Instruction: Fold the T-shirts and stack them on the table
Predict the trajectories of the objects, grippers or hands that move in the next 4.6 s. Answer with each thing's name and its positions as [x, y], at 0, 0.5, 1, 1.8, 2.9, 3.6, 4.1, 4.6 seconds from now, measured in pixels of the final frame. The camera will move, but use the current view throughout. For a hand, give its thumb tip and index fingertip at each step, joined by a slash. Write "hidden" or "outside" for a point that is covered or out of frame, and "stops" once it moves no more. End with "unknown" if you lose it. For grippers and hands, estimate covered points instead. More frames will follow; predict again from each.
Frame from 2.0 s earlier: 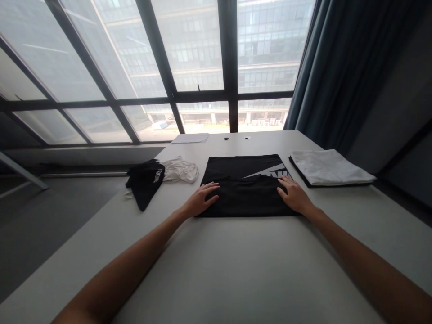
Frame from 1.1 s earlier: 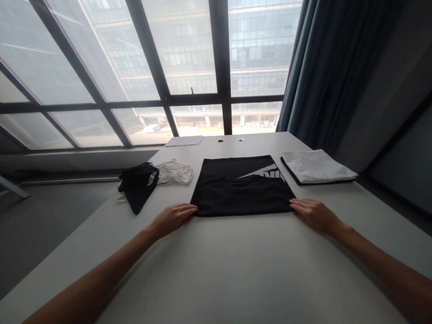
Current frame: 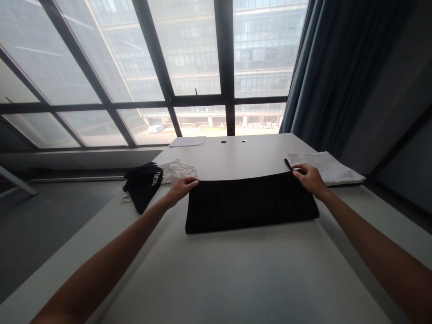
left hand: [201, 184]/[201, 184] [205, 182]/[205, 184] [207, 181]/[207, 179] [244, 198]/[244, 188] [245, 204]/[245, 191] [233, 193]/[231, 183] [226, 192]/[223, 183] [237, 198]/[235, 184]
right hand: [294, 173]/[291, 169] [286, 176]/[285, 172] [282, 175]/[282, 170] [257, 189]/[257, 181] [255, 197]/[252, 186] [250, 206]/[248, 193] [270, 190]/[271, 181] [271, 188]/[271, 178]

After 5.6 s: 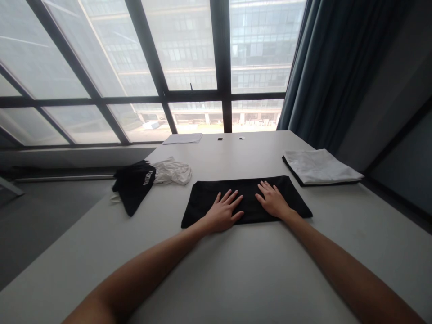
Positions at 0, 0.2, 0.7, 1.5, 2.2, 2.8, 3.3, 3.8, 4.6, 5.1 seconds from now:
right hand: [257, 194]/[257, 185] [257, 194]/[257, 185] [257, 194]/[257, 185] [264, 190]/[268, 181] [275, 186]/[280, 178] [261, 192]/[262, 182] [275, 185]/[280, 178] [256, 192]/[257, 182] [273, 187]/[277, 179] [273, 187]/[275, 178]

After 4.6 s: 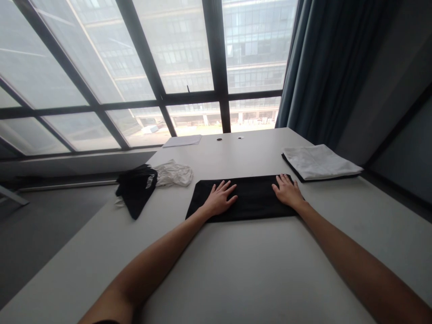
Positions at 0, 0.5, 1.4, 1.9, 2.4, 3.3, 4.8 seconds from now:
black T-shirt with large white swoosh logo: [247, 198] [247, 198] [246, 199] [247, 199] [247, 198] [247, 198] [227, 202]
left hand: [238, 197]/[237, 185] [251, 217]/[255, 199] [249, 208]/[251, 194] [224, 188]/[220, 179] [248, 213]/[252, 197] [248, 214]/[252, 195] [244, 191]/[244, 191]
right hand: [274, 185]/[278, 176] [274, 184]/[276, 176] [274, 184]/[276, 176] [273, 184]/[275, 176] [273, 185]/[275, 176] [287, 180]/[287, 178] [245, 201]/[240, 192]

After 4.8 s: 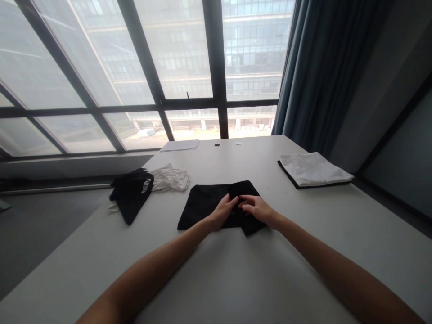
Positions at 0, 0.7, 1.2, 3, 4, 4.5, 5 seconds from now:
black T-shirt with large white swoosh logo: [224, 207] [219, 200] [219, 202] [215, 217] [212, 219] [216, 222] [221, 224]
left hand: [241, 197]/[241, 196] [218, 184]/[218, 179] [210, 182]/[208, 176] unknown
right hand: [242, 206]/[237, 198] [238, 217]/[240, 189] [254, 209]/[244, 191] [254, 215]/[232, 208] [253, 216]/[234, 206] [254, 225]/[239, 210] [225, 206]/[227, 193]

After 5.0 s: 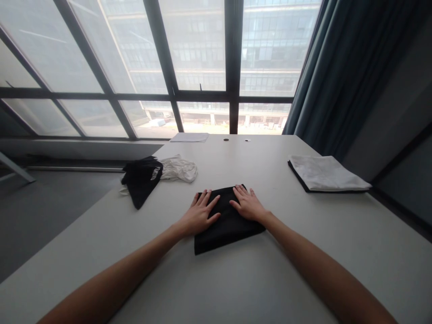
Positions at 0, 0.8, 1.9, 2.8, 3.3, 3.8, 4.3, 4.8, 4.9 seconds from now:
left hand: [219, 214]/[220, 196] [231, 230]/[235, 209] [214, 209]/[211, 194] [214, 209]/[210, 194] [214, 209]/[211, 194] [213, 208]/[211, 194] [198, 205]/[195, 195] [216, 213]/[212, 200] [220, 214]/[217, 201]

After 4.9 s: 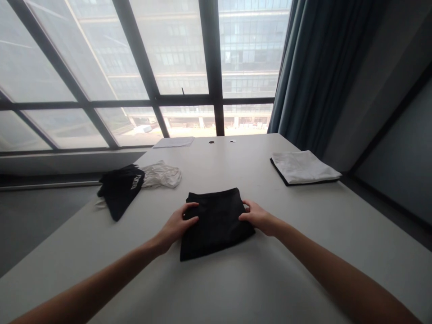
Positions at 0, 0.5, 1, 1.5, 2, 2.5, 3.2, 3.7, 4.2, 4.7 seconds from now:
black T-shirt with large white swoosh logo: [215, 222] [250, 193] [302, 157] [300, 162] [301, 164] [298, 166] stops
crumpled black T-shirt with white lettering: [121, 188] [121, 188] [121, 188] [121, 188] [121, 188] [121, 188] [121, 188] [121, 188] [120, 183] [131, 167]
left hand: [201, 216]/[199, 204] [233, 188]/[228, 174] [287, 154]/[279, 141] [289, 160]/[279, 148] [285, 157]/[284, 149] [263, 165]/[268, 158] [192, 196]/[197, 188] [152, 182]/[155, 174] [131, 189]/[130, 186] [136, 168]/[134, 163]
right hand: [240, 219]/[235, 203] [278, 194]/[270, 175] [325, 155]/[324, 146] [329, 165]/[331, 159] [323, 162]/[323, 157] [274, 174]/[272, 169] [229, 198]/[227, 193] stops

